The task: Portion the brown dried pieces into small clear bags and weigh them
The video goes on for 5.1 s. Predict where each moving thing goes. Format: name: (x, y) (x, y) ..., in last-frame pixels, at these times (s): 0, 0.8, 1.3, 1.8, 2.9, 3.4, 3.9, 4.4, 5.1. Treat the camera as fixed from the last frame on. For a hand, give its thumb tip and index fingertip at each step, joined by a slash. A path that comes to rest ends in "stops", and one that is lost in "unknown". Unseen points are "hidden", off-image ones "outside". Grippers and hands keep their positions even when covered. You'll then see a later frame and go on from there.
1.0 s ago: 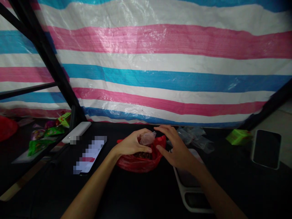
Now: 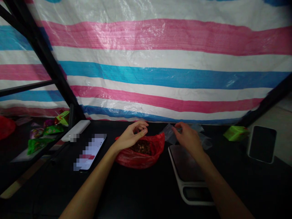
red plastic bag of brown dried pieces: (141, 152) (138, 153) (140, 149) (144, 148) (133, 157) (136, 147) (140, 150) (139, 153) (146, 149)
left hand: (148, 130)/(149, 126) (138, 134)/(142, 136) (139, 131)/(142, 134) (140, 134)/(142, 135) (129, 170)/(138, 165) (118, 157)/(124, 146) (124, 161)/(130, 140) (124, 164)/(131, 144) (126, 147)/(131, 142)
right hand: (174, 127)/(175, 126) (157, 140)/(154, 136) unknown

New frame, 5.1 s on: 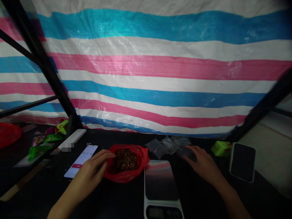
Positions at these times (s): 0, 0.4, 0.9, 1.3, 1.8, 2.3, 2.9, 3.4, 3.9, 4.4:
white digital scale: (162, 190) (162, 190) (163, 192) (160, 183) (159, 185) stops
small clear zip bag: (156, 147) (156, 147) (156, 147) (156, 147) (156, 147) (147, 140) (144, 139) (118, 135) (116, 142) (122, 146)
small clear plastic cup: (188, 154) (179, 156) (179, 156) (179, 156) (179, 156) (164, 143) (161, 136) (131, 147) (130, 158) (129, 157)
left hand: (109, 160)/(115, 155) (102, 179)/(109, 174) outside/(147, 182) (147, 211)/(148, 175) (118, 159)/(125, 157) (143, 145)/(146, 143) (141, 144)/(144, 132) (119, 129)/(123, 124) (118, 147)/(120, 137) (122, 148)/(125, 145)
right hand: (186, 156)/(185, 148) (190, 163)/(188, 152) (180, 183)/(173, 174) (183, 174)/(175, 168) (180, 147)/(181, 139) (162, 144)/(166, 136) (166, 136)/(166, 132) (134, 150)/(132, 140) (137, 162)/(127, 156) (135, 161)/(123, 147)

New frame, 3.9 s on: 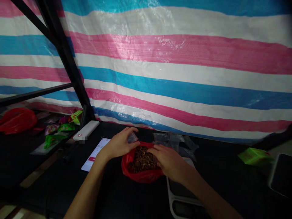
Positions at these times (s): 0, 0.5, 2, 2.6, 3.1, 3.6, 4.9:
small clear zip bag: (132, 138) (136, 142) (146, 144) (136, 139) (133, 145) (128, 140) (139, 139)
small clear plastic cup: (155, 158) (154, 157) (156, 142) (157, 156) (144, 162) (147, 159) (161, 144)
left hand: (139, 144)/(139, 133) (140, 145)/(143, 141) (156, 150)/(154, 137) (145, 140)/(142, 139) (140, 145)/(135, 147) (137, 136)/(134, 138) (149, 141)/(150, 134)
right hand: (160, 163)/(148, 155) (157, 161)/(143, 145) (159, 145)/(145, 134) (160, 159)/(149, 155) (148, 166)/(137, 158) (144, 162)/(136, 146) (160, 148)/(151, 138)

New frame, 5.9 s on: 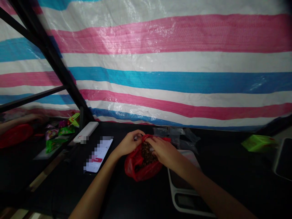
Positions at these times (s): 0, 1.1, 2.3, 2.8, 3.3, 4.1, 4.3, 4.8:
small clear zip bag: (137, 137) (134, 131) (143, 139) (136, 137) (139, 138) (137, 135) (135, 132) (145, 139)
small clear plastic cup: (152, 150) (148, 151) (151, 133) (153, 145) (150, 151) (152, 155) (153, 147) (149, 137)
left hand: (144, 138)/(147, 136) (140, 130)/(138, 126) (153, 142)/(150, 135) (143, 140)/(142, 133) (148, 141)/(149, 137) (142, 134)/(141, 128) (143, 133)/(140, 122) (154, 143)/(151, 127)
right hand: (156, 151)/(145, 143) (149, 153)/(143, 147) (153, 137)/(147, 127) (155, 147)/(150, 145) (154, 153)/(146, 149) (158, 158)/(149, 157) (158, 148)/(151, 144) (154, 139)/(142, 134)

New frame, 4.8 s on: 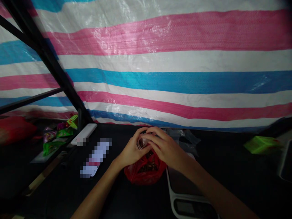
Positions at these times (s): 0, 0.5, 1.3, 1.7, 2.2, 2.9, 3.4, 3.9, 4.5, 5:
small clear zip bag: (142, 142) (138, 140) (135, 141) (129, 151) (130, 147) (123, 136) (141, 148) (141, 144) (141, 144) (135, 137)
small clear plastic cup: (146, 140) (152, 131) (151, 156) (147, 158) (145, 157) (147, 146) (146, 144) (150, 137) (147, 138) (148, 157)
left hand: (152, 146)/(149, 129) (148, 142)/(145, 127) (139, 143)/(143, 133) (136, 162)/(135, 153) (136, 156)/(142, 150) (133, 141)/(133, 128) (151, 152)/(152, 135) (151, 152)/(148, 130) (149, 151)/(148, 129) (141, 142)/(135, 123)
right hand: (152, 142)/(139, 137) (154, 136)/(148, 128) (149, 161)/(150, 154) (147, 161)/(142, 158) (143, 160)/(141, 156) (148, 151)/(144, 146) (149, 146)/(138, 141) (151, 142)/(144, 135) (150, 142)/(140, 137) (144, 149)/(141, 135)

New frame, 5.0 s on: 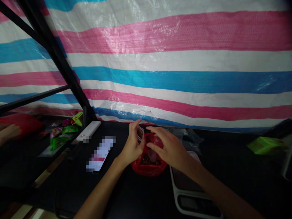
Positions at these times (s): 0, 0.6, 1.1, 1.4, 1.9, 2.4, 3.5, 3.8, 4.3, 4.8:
small clear zip bag: (140, 134) (165, 139) (188, 170) (190, 172) (190, 172) (185, 169) (154, 144) (169, 145) (187, 165) (190, 171)
left hand: (146, 138)/(141, 120) (152, 146)/(154, 132) (139, 134)/(144, 134) (136, 131)/(141, 132) (135, 132)/(139, 134) (137, 146)/(147, 135) (134, 141)/(140, 133) (134, 141)/(140, 133) (132, 135)/(137, 132) (131, 132)/(135, 136)
right hand: (149, 145)/(146, 132) (172, 132)/(170, 130) (187, 155)/(183, 155) (198, 146)/(194, 145) (199, 149)/(194, 147) (181, 174)/(185, 156) (152, 146)/(147, 138) (163, 147)/(162, 137) (187, 166)/(181, 155) (213, 149)/(207, 147)

